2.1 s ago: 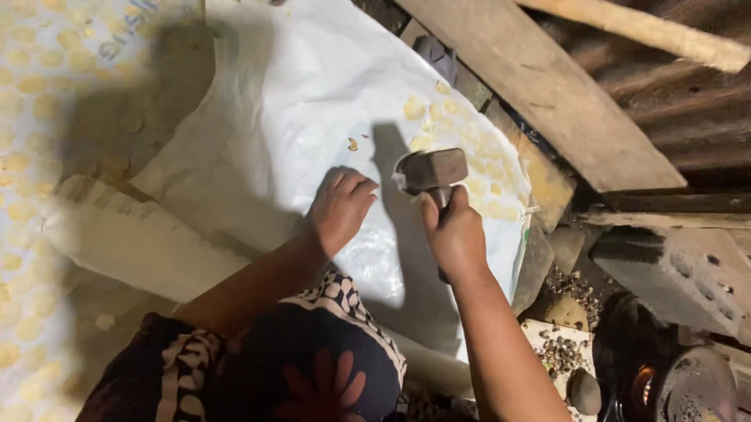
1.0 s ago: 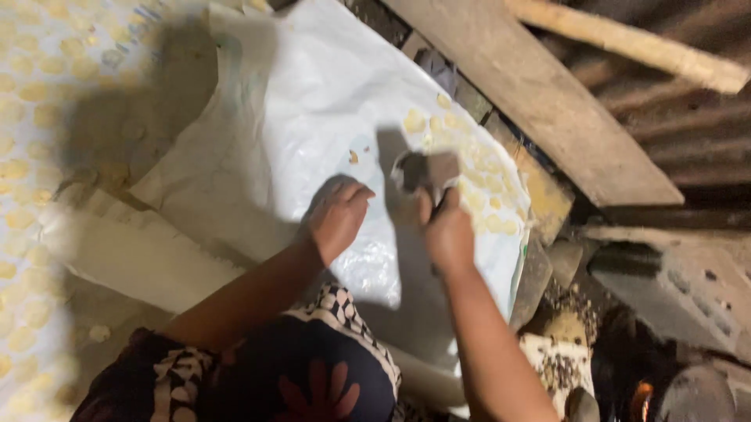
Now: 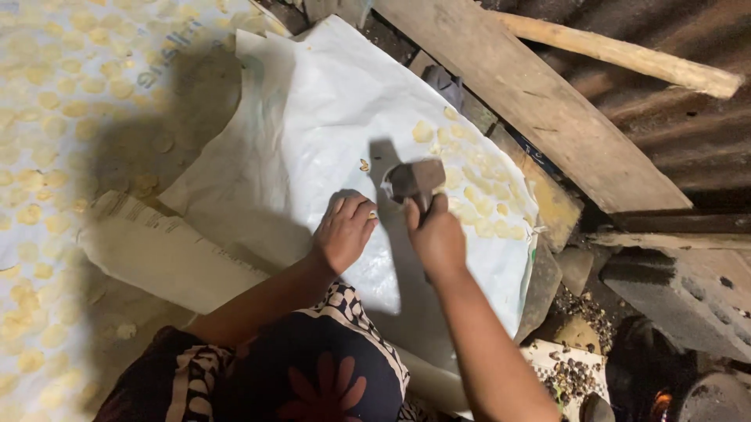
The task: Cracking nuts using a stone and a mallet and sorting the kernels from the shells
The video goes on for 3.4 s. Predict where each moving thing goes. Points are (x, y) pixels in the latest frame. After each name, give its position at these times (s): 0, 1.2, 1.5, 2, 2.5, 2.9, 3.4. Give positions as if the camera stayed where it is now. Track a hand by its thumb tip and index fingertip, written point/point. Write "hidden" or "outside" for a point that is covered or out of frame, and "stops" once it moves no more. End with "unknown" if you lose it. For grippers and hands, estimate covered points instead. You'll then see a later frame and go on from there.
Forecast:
mallet with dark handle: (417, 183) (448, 249) (455, 255) (469, 265) (450, 247) (435, 251) (451, 252)
left hand: (377, 223)/(375, 206) (407, 275)/(412, 252) (400, 254)/(404, 252) (393, 239)/(400, 227) (379, 252)/(381, 243) (363, 242)/(368, 234) (379, 231)/(380, 220)
right hand: (407, 205)/(431, 213) (438, 268)/(458, 269) (441, 270)/(461, 279) (456, 279)/(453, 278) (435, 267)/(454, 278) (422, 267)/(442, 276) (435, 273)/(438, 262)

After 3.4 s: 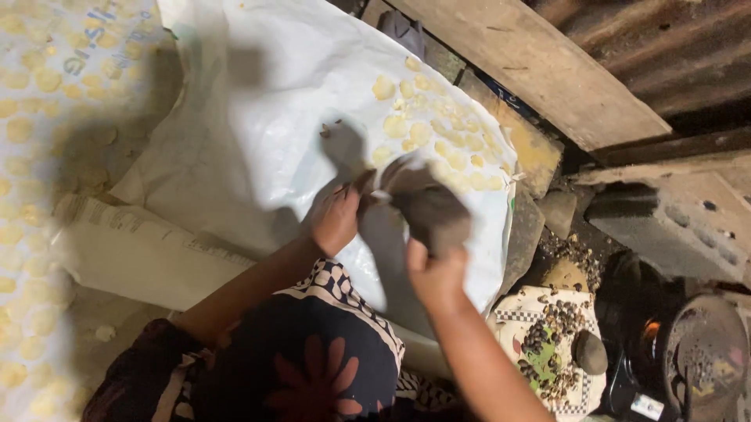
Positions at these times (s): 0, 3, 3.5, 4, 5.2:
mallet with dark handle: (429, 211) (399, 203) stops
perforated ladle with wooden handle: (695, 369) outside outside outside (733, 399)
left hand: (357, 200)/(356, 188) outside (335, 382)/(348, 368) (372, 234)/(369, 241) (526, 385)/(536, 381)
right hand: (414, 234)/(416, 223) outside outside outside (538, 386)/(539, 382)

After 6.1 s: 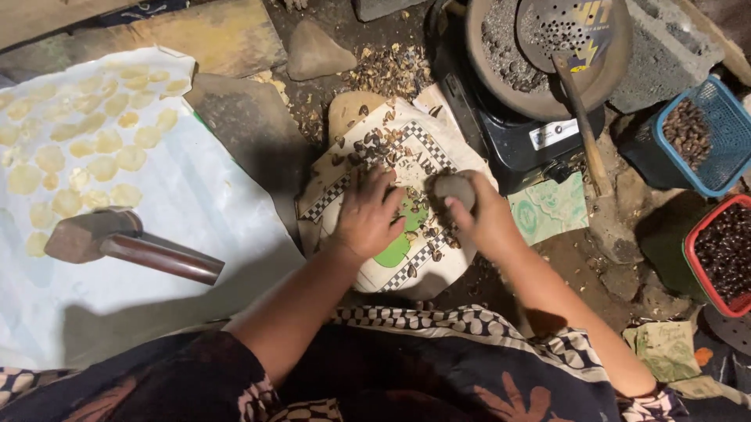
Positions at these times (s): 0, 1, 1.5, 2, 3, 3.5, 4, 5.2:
round grey stone: (453, 192) (435, 211) (434, 197) (419, 194) (426, 186) (427, 186) (417, 184) (401, 197)
left hand: (400, 215)/(403, 192) (403, 205)/(402, 195) (396, 202)/(399, 189) (392, 204)/(396, 181) (398, 204)/(399, 191) (387, 198)/(385, 183) (392, 199)/(391, 176) (378, 191)/(386, 176)
right hand: (447, 203)/(460, 172) (431, 227)/(433, 198) (427, 210)/(433, 182) (417, 207)/(420, 176) (423, 204)/(433, 175) (421, 198)/(431, 176) (413, 200)/(420, 167) (401, 213)/(396, 186)

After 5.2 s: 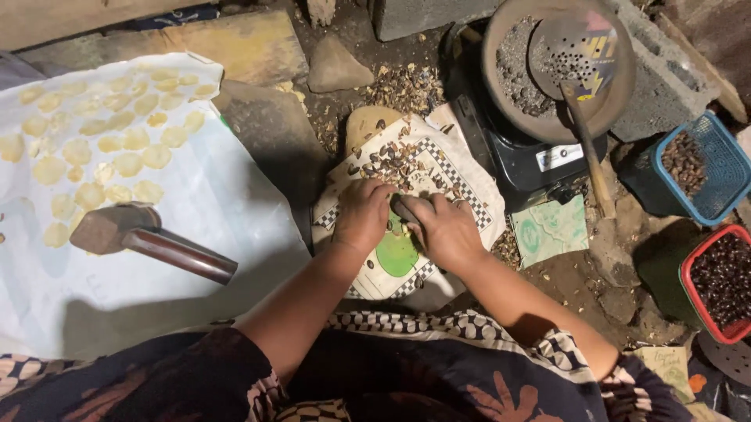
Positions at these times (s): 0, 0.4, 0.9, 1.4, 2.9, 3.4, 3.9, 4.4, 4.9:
round grey stone: (406, 210) (416, 196) (436, 210) (402, 203) (401, 206) (395, 198) (403, 205) (434, 207) (418, 198)
left hand: (387, 202)/(396, 188) (393, 208)/(392, 200) (386, 202)/(392, 194) (385, 202)/(386, 183) (385, 205)/(382, 196) (376, 210)/(374, 194) (381, 210)/(377, 202) (388, 205)/(390, 186) (384, 204)/(386, 190)
right hand: (410, 224)/(406, 197) (416, 212)/(422, 188) (440, 226)/(443, 199) (406, 217)/(402, 195) (407, 224)/(409, 207) (400, 215)/(403, 185) (405, 226)/(409, 202) (434, 220)/(444, 193) (420, 214)/(424, 188)

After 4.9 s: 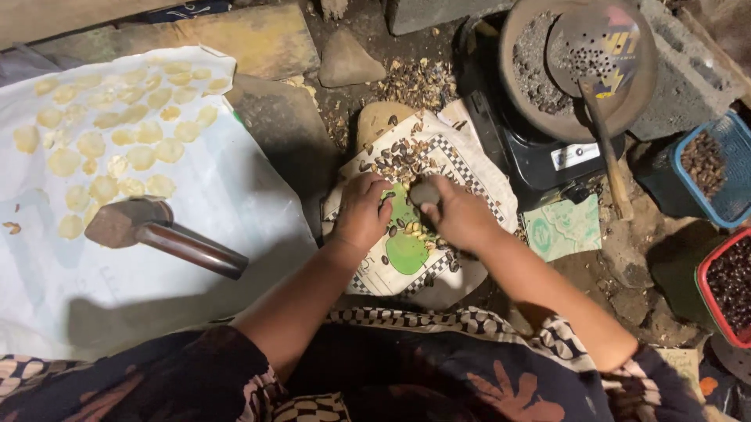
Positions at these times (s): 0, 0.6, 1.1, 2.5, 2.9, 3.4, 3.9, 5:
round grey stone: (425, 195) (449, 190) (434, 195) (464, 197) stops
left hand: (391, 201)/(392, 187) (414, 201)/(413, 195) (387, 180)/(391, 178) (381, 191)/(372, 191) (391, 183)/(392, 179) (405, 194)/(418, 187) (407, 188)/(391, 198) (411, 228)/(415, 229)
right hand: (426, 211)/(430, 185) (449, 206)/(461, 180) (437, 211)/(445, 185) (400, 208)/(400, 202) (427, 235)/(424, 226) (441, 226)/(439, 225) (427, 222)/(424, 221) (441, 235)/(441, 232)

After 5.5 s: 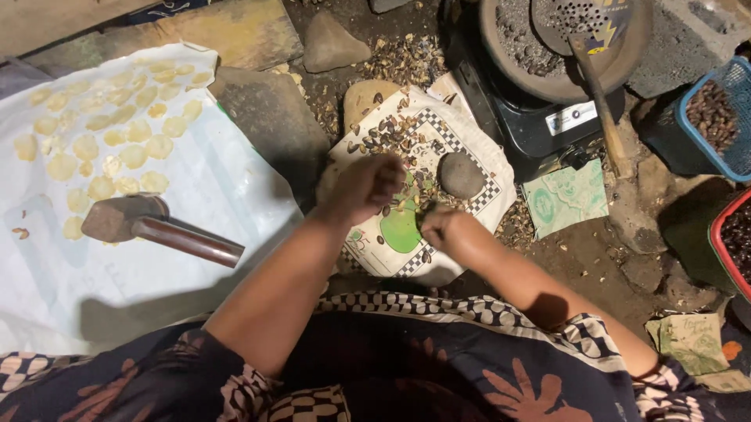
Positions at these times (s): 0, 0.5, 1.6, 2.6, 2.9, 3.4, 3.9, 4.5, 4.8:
mallet with dark handle: (144, 227) (144, 227) (144, 227) (144, 227) (144, 227) (144, 227) (153, 228) (211, 191) (79, 111)
handful of yellow kernels: hidden (372, 169) (357, 167) (371, 155) (373, 181) (284, 129) (201, 188) (137, 233) (114, 250)
left hand: (393, 159)/(397, 170) (381, 153)/(403, 105) (356, 137)/(360, 146) (366, 131)/(369, 133) (378, 154)/(372, 160) (291, 91)/(303, 104) (108, 233)/(106, 222) (105, 224)/(107, 220) (165, 187)/(153, 178)
right hand: (429, 237)/(427, 234) (418, 216)/(418, 208) (409, 213)/(410, 207) (418, 222)/(414, 214) (399, 218)/(402, 209) (381, 154)/(375, 139) (161, 253)/(179, 225) (207, 213)/(232, 196) (92, 148)/(93, 119)

